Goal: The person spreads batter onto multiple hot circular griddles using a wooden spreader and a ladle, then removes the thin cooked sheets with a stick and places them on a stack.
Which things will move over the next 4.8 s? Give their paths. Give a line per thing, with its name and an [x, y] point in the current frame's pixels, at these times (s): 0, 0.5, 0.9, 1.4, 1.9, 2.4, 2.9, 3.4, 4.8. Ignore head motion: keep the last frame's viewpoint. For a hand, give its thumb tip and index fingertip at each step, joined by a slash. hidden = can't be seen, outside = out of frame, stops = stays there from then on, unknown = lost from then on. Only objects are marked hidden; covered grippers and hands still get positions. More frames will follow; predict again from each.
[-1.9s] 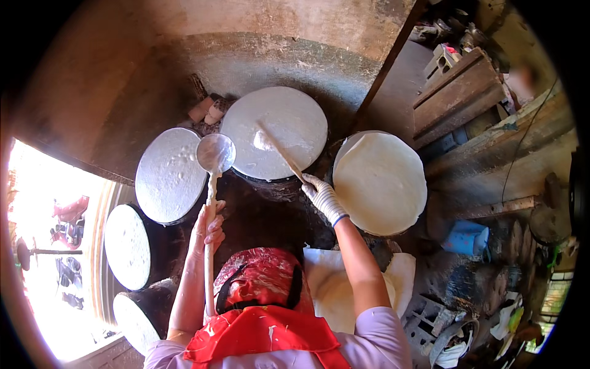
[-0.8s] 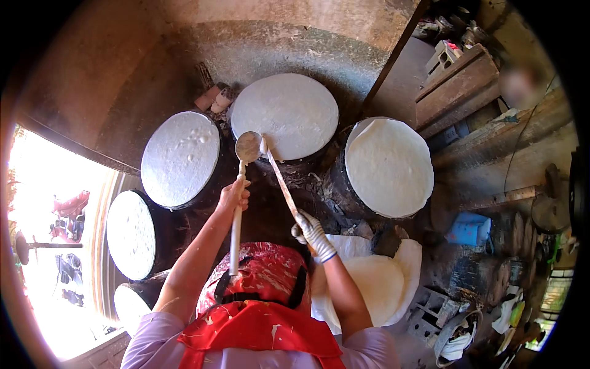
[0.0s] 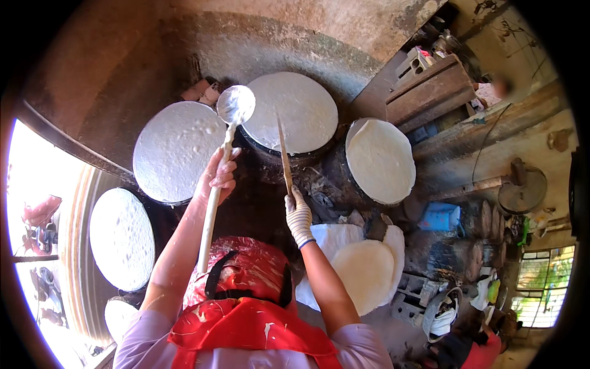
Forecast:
metal ladle with long white handle: [222, 161] [206, 164] [223, 148] [226, 154] [176, 179] [183, 164] [219, 113] [217, 124] [251, 159]
flat wooden spreader stick: [285, 161] [269, 180] [252, 160] [230, 130] [171, 194] [176, 183] [215, 127] [210, 136] [242, 178]
left hand: [217, 151]/[238, 151] [196, 160]/[217, 160] [211, 146]/[233, 141] [222, 158]/[235, 153] [178, 190]/[187, 184] [184, 179]/[194, 176] [220, 120]/[227, 124] [218, 132]/[224, 135] [245, 171]/[253, 166]
right hand: [287, 197]/[293, 188] [274, 208]/[278, 196] [270, 196]/[275, 182] [245, 180]/[250, 172] [245, 130]/[248, 125] [311, 89]/[318, 93] [309, 85]/[313, 96] [280, 73]/[288, 84] [353, 135]/[359, 142]

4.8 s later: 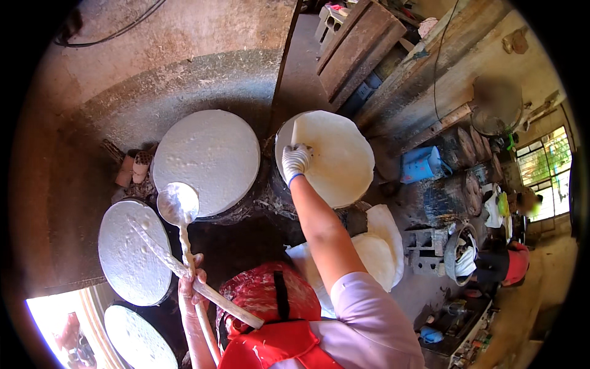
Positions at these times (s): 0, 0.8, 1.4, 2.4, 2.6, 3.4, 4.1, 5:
metal ladle with long white handle: [187, 254] [253, 283] [311, 280] outside outside outside [275, 363] outside
flat wooden spreader stick: [189, 277] [249, 298] [307, 297] outside outside outside outside outside
thin round cooked sheet: [332, 159] [370, 261] [367, 270] hidden hidden hidden hidden hidden
left hand: [187, 272]/[194, 256] [253, 293]/[257, 276] [315, 293]/[312, 280] outside outside outside [264, 368]/[268, 363] outside
right hand: [289, 146]/[299, 148] [393, 289]/[392, 287] [386, 286]/[386, 286] outside outside/[241, 366] outside outside/[261, 368] outside

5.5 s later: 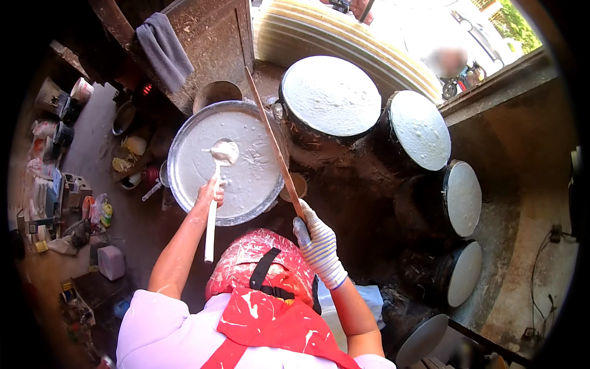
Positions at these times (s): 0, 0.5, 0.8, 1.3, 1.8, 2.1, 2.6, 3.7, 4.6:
metal ladle with long white handle: [217, 186] [233, 203] [333, 245] outside outside outside [413, 368] [432, 361] [445, 352]
flat wooden spreader stick: [277, 152] [322, 202] [389, 298] outside outside outside outside outside outside
left hand: [212, 173]/[223, 183] [234, 194]/[241, 207] [341, 244]/[333, 252] outside outside outside outside [431, 366]/[429, 364] [449, 353]/[439, 358]
right hand: [300, 224]/[303, 204] [316, 270]/[327, 255] [343, 328]/[352, 322] outside outside [370, 367]/outside [374, 361]/outside [394, 360]/[389, 366] [389, 366]/[385, 368]

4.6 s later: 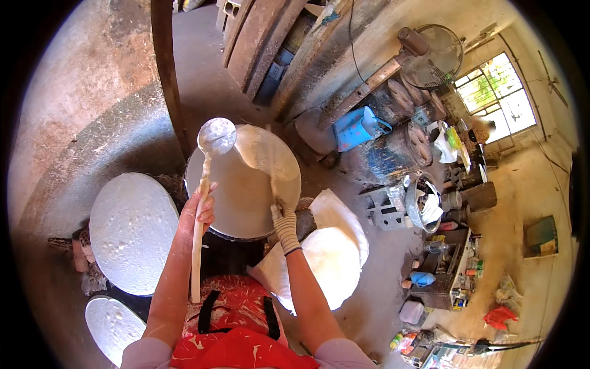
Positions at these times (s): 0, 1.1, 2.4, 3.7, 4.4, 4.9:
metal ladle with long white handle: [203, 194] [187, 223] [183, 240] [176, 286] [183, 293] [220, 290]
flat wooden spreader stick: [274, 173] [242, 182] [243, 188] [207, 239] [235, 249] [296, 217]
left hand: [198, 188]/[215, 186] [183, 222]/[194, 214] [177, 234]/[187, 229] [175, 295]/[187, 283] [180, 298]/[193, 286] [218, 298]/[228, 286]
right hand: [272, 205]/[276, 197] [270, 208]/[267, 200] [276, 196]/[271, 188] [211, 260]/[205, 259] [252, 276]/[246, 281] [312, 238]/[308, 248]

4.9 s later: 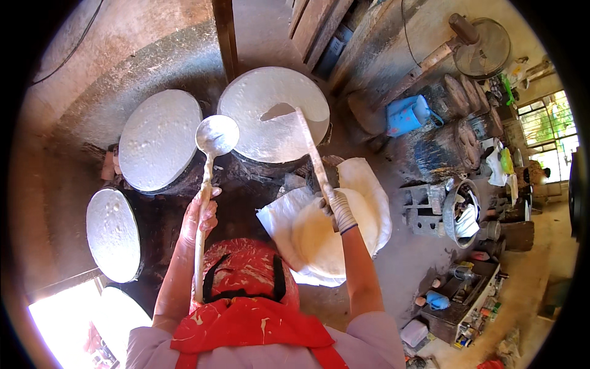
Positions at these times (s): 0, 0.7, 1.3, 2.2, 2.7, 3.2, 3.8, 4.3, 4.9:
metal ladle with long white handle: [206, 189] [228, 194] [228, 197] [212, 202] [206, 206] [201, 206] [222, 187] [227, 150] [211, 143]
flat wooden spreader stick: [315, 161] [323, 144] [302, 170] [323, 111] [317, 145] [277, 130] [306, 123] [311, 158] [300, 170]
left hand: [199, 194]/[217, 191] [222, 206]/[240, 199] [223, 208]/[238, 203] [204, 216]/[223, 211] [200, 213]/[216, 211] [195, 213]/[212, 210] [216, 186]/[232, 189] [233, 135]/[236, 148] [207, 125]/[227, 125]
right hand: [325, 186]/[321, 199] [340, 166]/[336, 180] [326, 195]/[322, 207] [339, 146]/[340, 137] [310, 172]/[318, 162] [287, 163]/[288, 153] [318, 156]/[318, 148] [320, 183]/[316, 183] [298, 209]/[304, 197]

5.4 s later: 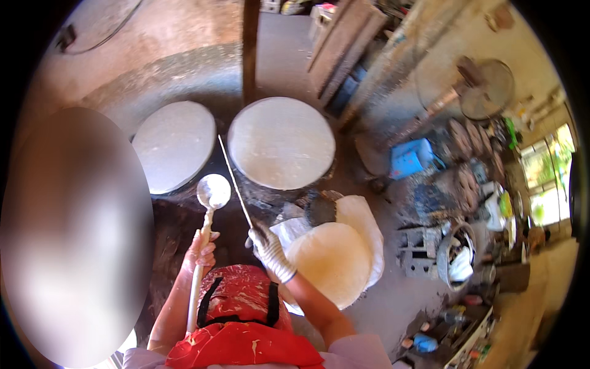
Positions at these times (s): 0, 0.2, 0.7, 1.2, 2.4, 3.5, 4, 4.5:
metal ladle with long white handle: [204, 235] [204, 249] [164, 301] [150, 364] outside outside outside outside
flat wooden spreader stick: [237, 187] [207, 242] [163, 296] [157, 360] outside outside outside outside
thin round cooked sheet: [105, 298] [105, 298] [105, 298] [105, 298] [105, 298] [105, 298] outside outside
left hand: [195, 232]/[216, 235] [193, 242]/[217, 242] [167, 307]/[172, 297] [151, 367]/[149, 354] outside outside outside outside
right hand: [253, 231]/[249, 223] [229, 271]/[222, 281] [212, 329]/[215, 334] [183, 338]/[194, 340] [178, 361]/[180, 361] [156, 333]/[158, 333] [137, 341]/[131, 334] [124, 348]/[123, 344]

